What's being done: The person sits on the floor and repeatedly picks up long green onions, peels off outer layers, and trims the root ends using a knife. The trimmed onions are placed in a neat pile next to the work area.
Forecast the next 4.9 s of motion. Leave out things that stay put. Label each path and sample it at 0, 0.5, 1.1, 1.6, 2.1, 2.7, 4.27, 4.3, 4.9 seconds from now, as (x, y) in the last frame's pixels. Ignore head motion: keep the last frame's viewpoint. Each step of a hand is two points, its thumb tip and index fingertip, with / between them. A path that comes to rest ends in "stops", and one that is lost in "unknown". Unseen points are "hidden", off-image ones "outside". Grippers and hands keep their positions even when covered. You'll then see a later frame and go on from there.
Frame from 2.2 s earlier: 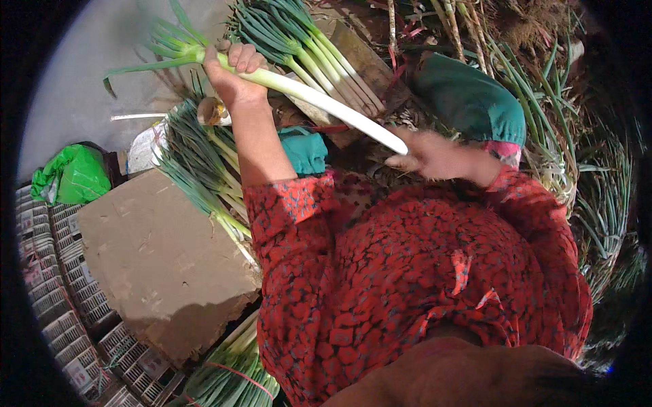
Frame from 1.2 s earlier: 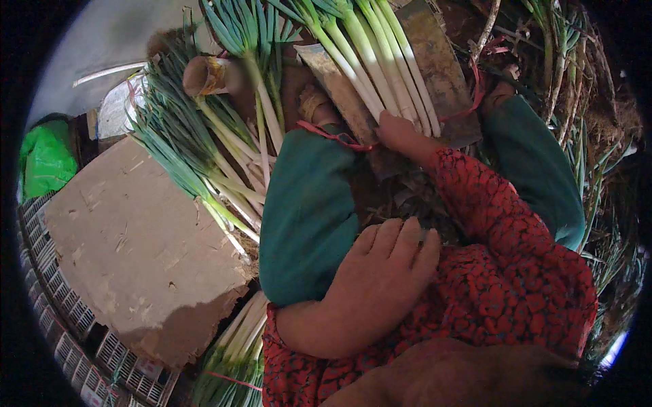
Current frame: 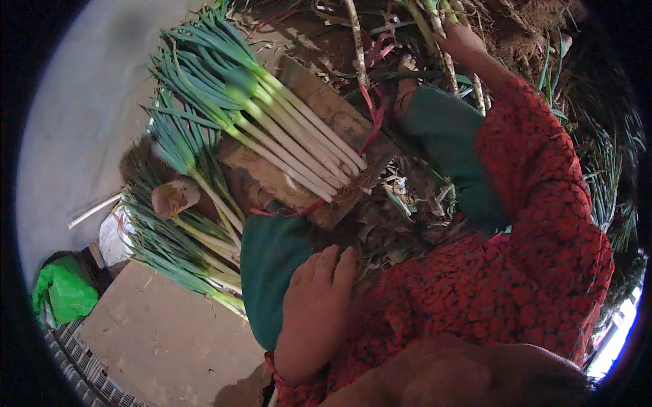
long thick green onion: (451, 25) (459, 35) (516, 117) (531, 190) (512, 244) (557, 272) (529, 247) (523, 244) (552, 201)
left hand: (358, 285)/(349, 251) (378, 255)/(367, 223) (408, 232)/(397, 211) (534, 229)/(527, 197) (583, 284)/(576, 233) (578, 259)/(576, 231) (545, 226)/(539, 199) (535, 218)/(526, 190) (586, 184)/(567, 160)
right hand: (429, 38)/(441, 31) (456, 54)/(467, 42) (522, 156)/(523, 148) (526, 291)/(529, 275) (506, 278)/(496, 269) (556, 286)/(566, 256) (544, 273)/(532, 227) (546, 270)/(533, 225) (595, 200)/(582, 195)

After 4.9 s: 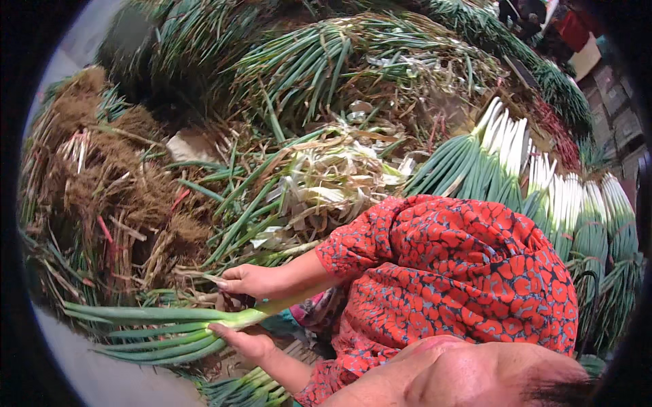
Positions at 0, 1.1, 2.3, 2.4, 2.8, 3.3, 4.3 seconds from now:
long thick green onion: (239, 319) (197, 317) outside outside outside outside outside
outer onion leaf with white sheath: hidden hidden (244, 216) (266, 160) (308, 157) (272, 273) (272, 273)
left hand: (209, 330)/(216, 300) (167, 342)/(172, 318) outside outside outside outside outside
right hand: (217, 286)/(222, 297) (273, 295)/(258, 283) (241, 202)/(241, 193) (262, 147)/(266, 141) (286, 144)/(279, 134) outside (303, 385)/(327, 381)

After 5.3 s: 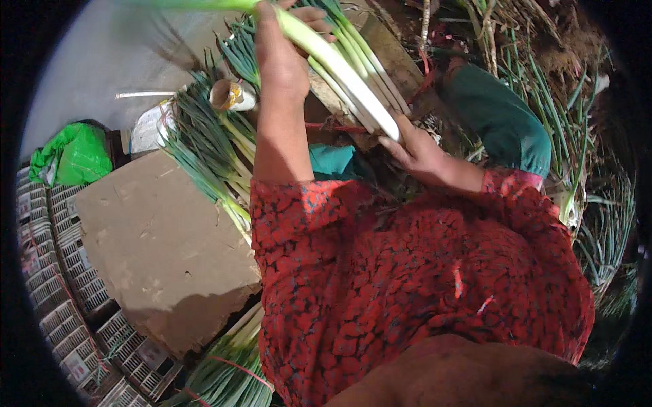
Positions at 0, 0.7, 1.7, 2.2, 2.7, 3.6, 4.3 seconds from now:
long thick green onion: (321, 51) (354, 46) (321, 71) (319, 79) (318, 77) (330, 86) (334, 70)
left hand: (257, 8)/(302, 12) (330, 129)/(325, 100) (352, 163)/(348, 129) (338, 159)/(336, 132) (343, 164)/(342, 135) (342, 163)/(343, 134) (390, 136)/(384, 115)
right hand: (386, 143)/(386, 113) (380, 88)/(389, 87) (346, 104)/(355, 103) (346, 122)/(355, 119) (346, 103)/(353, 98) (349, 114)/(361, 116) (523, 138)/(523, 140)

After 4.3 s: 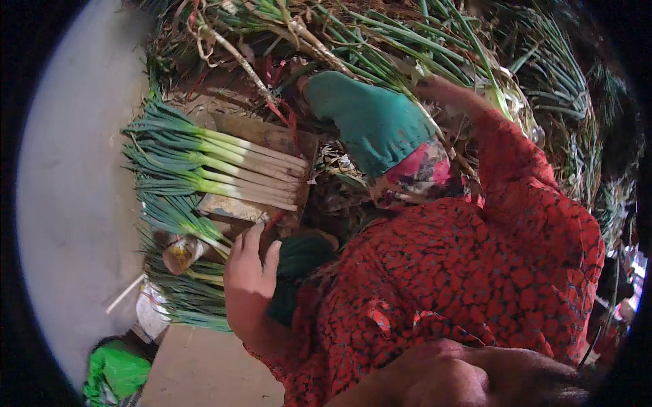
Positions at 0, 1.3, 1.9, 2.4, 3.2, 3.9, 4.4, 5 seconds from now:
thin unpeeled green onion: (418, 100) (548, 75) (555, 79) outside hidden hidden hidden hidden
green onion with long curved leaves: (311, 39) (311, 39) (311, 39) (311, 39) (312, 34) (415, 90) (407, 102) (314, 116)
left hand: (276, 245)/(261, 227) (294, 171)/(281, 162) (295, 160)/(280, 154) (290, 161)/(275, 154) (282, 187)/(268, 180) (405, 89)/(398, 68) (393, 106)/(381, 84) (228, 118)/(252, 91)
right hand: (409, 90)/(411, 88) (574, 57)/(563, 51) (582, 42)/(562, 36) unknown

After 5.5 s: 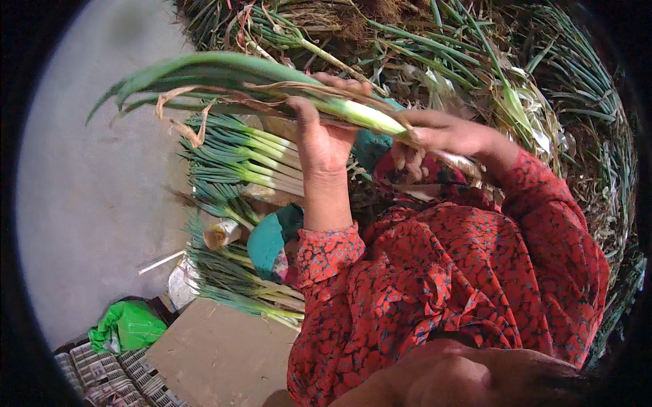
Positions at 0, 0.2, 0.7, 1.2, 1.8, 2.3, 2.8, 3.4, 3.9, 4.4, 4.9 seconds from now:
green onion with long curved leaves: (351, 110) (350, 92) (352, 116) (375, 117) (272, 171) (280, 159) (264, 149) (272, 145) (254, 159) (277, 113) (344, 139)
left hand: (294, 107)/(320, 75) (342, 103)/(346, 86) (334, 105)/(335, 95) (370, 115)/(379, 104) (173, 209)/(189, 209) (192, 164)/(212, 173) (239, 149)/(251, 135) (240, 136)/(252, 137) (226, 154)/(239, 155) (313, 111)/(309, 111) (239, 157)/(223, 154)
right hand: (411, 132)/(385, 136) (374, 114)/(364, 88) (383, 108)/(386, 105) (400, 74)/(388, 86) (559, 123)/(561, 127) (424, 154)/(405, 120) (409, 160)/(393, 141) (430, 100)/(420, 97) (513, 96)/(518, 73) (344, 141)/(322, 103) (403, 162)/(395, 144)

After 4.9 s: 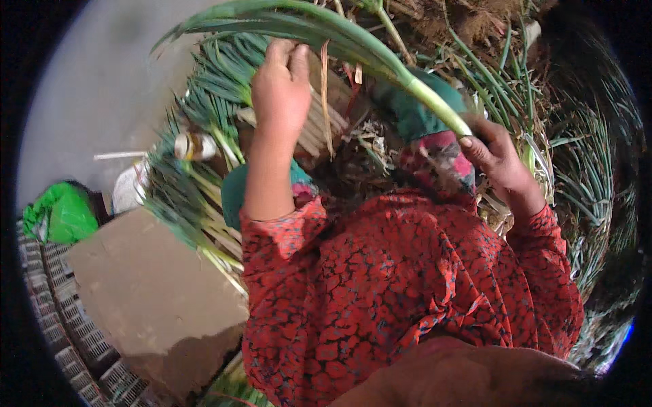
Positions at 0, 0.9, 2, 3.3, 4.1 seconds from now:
green onion with long curved leaves: (423, 94) (289, 34) (387, 24) (487, 96) (423, 69)
left hand: (307, 51)/(287, 41) (271, 189)/(272, 178) (271, 154)/(293, 140) (403, 93)/(406, 83) (410, 53)/(410, 36)
right hand: (461, 141)/(453, 126) (282, 42)/(287, 32) (382, 47)/(385, 41) (501, 128)/(490, 137) (418, 66)/(423, 40)

